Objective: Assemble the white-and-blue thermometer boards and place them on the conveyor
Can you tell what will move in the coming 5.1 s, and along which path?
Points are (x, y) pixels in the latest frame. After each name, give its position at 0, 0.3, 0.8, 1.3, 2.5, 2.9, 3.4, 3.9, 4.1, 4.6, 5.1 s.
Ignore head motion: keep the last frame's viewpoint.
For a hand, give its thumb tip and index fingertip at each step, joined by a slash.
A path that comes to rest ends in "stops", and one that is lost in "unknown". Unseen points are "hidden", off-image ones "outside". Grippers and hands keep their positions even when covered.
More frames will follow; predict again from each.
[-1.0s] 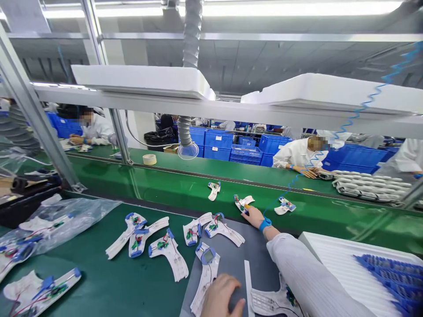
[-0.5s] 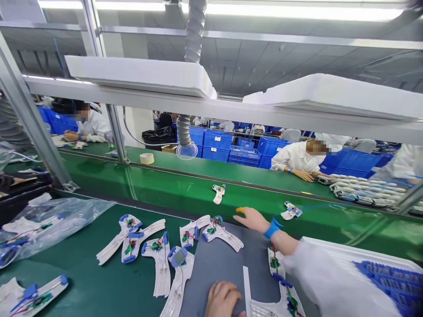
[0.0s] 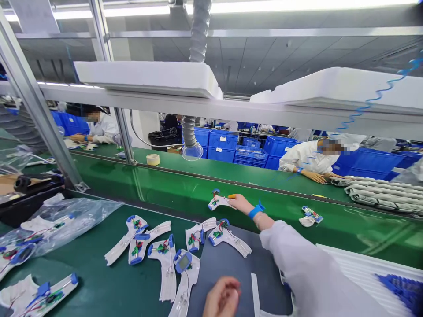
white-and-blue thermometer board: (219, 202) (234, 301) outside outside outside outside outside outside outside outside outside
right hand: (228, 203)/(227, 202) (257, 271)/(238, 263) outside outside outside outside outside outside outside outside outside

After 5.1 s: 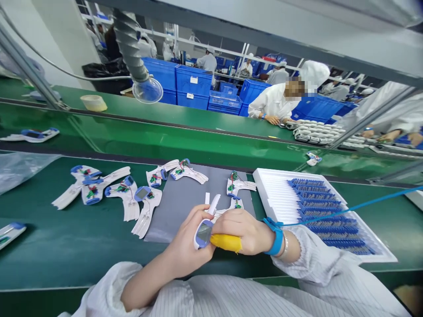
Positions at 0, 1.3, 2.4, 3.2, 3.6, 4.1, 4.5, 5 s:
white-and-blue thermometer board: (237, 185) (237, 185) (237, 185) (237, 185) (237, 185) (237, 185) (237, 187) (205, 225)
white-and-blue thermometer board: (205, 231) (229, 225) (168, 248) hidden (129, 257) (202, 178) (243, 154) (243, 154)
left hand: (212, 240)/(216, 222) (193, 212)/(194, 206) (200, 234)/(185, 199) (193, 224)/(182, 201) (194, 222)/(183, 202) (191, 214)/(183, 199) (195, 215)/(194, 210) (204, 252)/(207, 205)
right hand: (219, 240)/(213, 238) (290, 184)/(292, 180) (207, 237)/(202, 221) (201, 227)/(196, 219) (198, 228)/(198, 218) (222, 169)/(222, 174) (228, 172)/(233, 177) (216, 237)/(203, 231)

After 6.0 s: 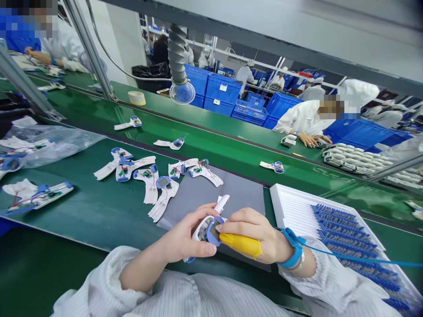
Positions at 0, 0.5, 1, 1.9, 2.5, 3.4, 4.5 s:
white-and-blue thermometer board: (208, 231) (206, 236) (194, 226) (200, 227) (202, 231) (247, 190) (249, 189)
white-and-blue thermometer board: (170, 143) (170, 143) (170, 143) (170, 143) (170, 143) (170, 143) (197, 191)
left hand: (214, 253)/(221, 220) (216, 260)/(220, 223) (204, 235)/(209, 212) (202, 236)/(215, 211) (213, 258)/(219, 217) (223, 214)/(220, 197) (214, 213)/(207, 187)
right hand: (233, 242)/(219, 233) (224, 238)/(219, 232) (229, 240)/(226, 234) (225, 235)/(216, 227) (218, 241)/(212, 238) (248, 183)/(250, 185) (219, 213)/(209, 196)

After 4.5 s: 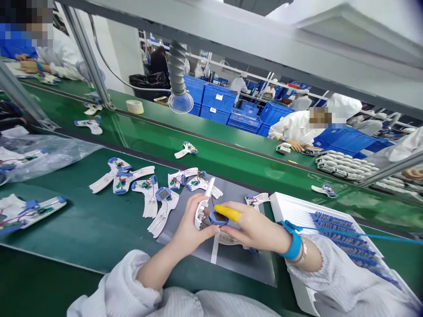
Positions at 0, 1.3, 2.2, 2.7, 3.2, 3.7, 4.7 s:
white-and-blue thermometer board: (206, 211) (220, 260) (213, 253) (213, 245) (214, 241) (228, 193) (241, 193)
white-and-blue thermometer board: (186, 150) (186, 150) (186, 150) (186, 150) (186, 150) (186, 150) (214, 215)
left hand: (219, 229)/(210, 200) (229, 271)/(235, 237) (229, 259)/(229, 229) (223, 266)/(224, 226) (225, 263)/(225, 233) (218, 226)/(213, 207) (199, 206)/(214, 202)
right hand: (224, 229)/(213, 211) (235, 262)/(230, 251) (229, 241)/(221, 244) (235, 258)/(224, 246) (228, 256)/(220, 251) (232, 191)/(230, 190) (230, 219)/(213, 195)

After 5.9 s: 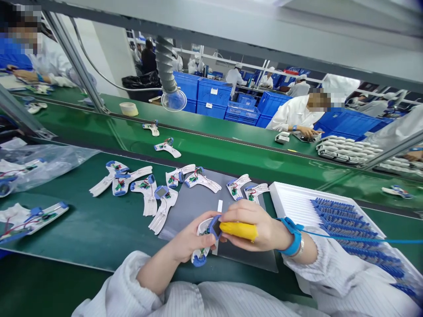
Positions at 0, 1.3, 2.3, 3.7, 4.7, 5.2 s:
white-and-blue thermometer board: hidden hidden hidden (236, 260) (211, 250) (212, 246)
white-and-blue thermometer board: (208, 238) (210, 229) (216, 230) (265, 222) stops
left hand: (216, 237)/(223, 217) (223, 241)/(218, 218) (224, 241)/(224, 222) (232, 217)/(245, 250) (218, 244)/(229, 228) (223, 242)/(230, 227)
right hand: (224, 235)/(219, 230) (220, 236)/(214, 231) (224, 237)/(221, 235) (252, 255)/(235, 245) (231, 245)/(221, 230) (232, 243)/(226, 230)

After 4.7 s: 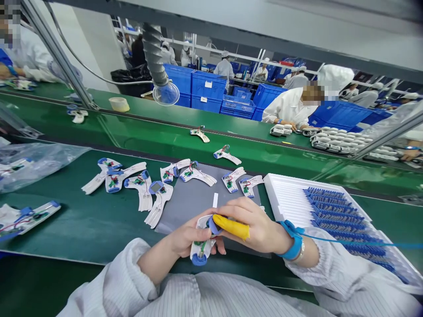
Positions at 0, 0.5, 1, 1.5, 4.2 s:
white-and-blue thermometer board: (205, 238) (205, 234) (208, 234) (204, 235) (233, 195)
white-and-blue thermometer board: (200, 135) (200, 135) (200, 135) (200, 135) (210, 145)
left hand: (211, 232)/(223, 217) (216, 230)/(224, 216) (223, 235)/(225, 221) (216, 224)/(222, 217) (212, 193)/(219, 192)
right hand: (224, 232)/(214, 218) (225, 231)/(218, 218) (223, 217)/(222, 217) (229, 223)/(229, 225) (226, 151)/(225, 150)

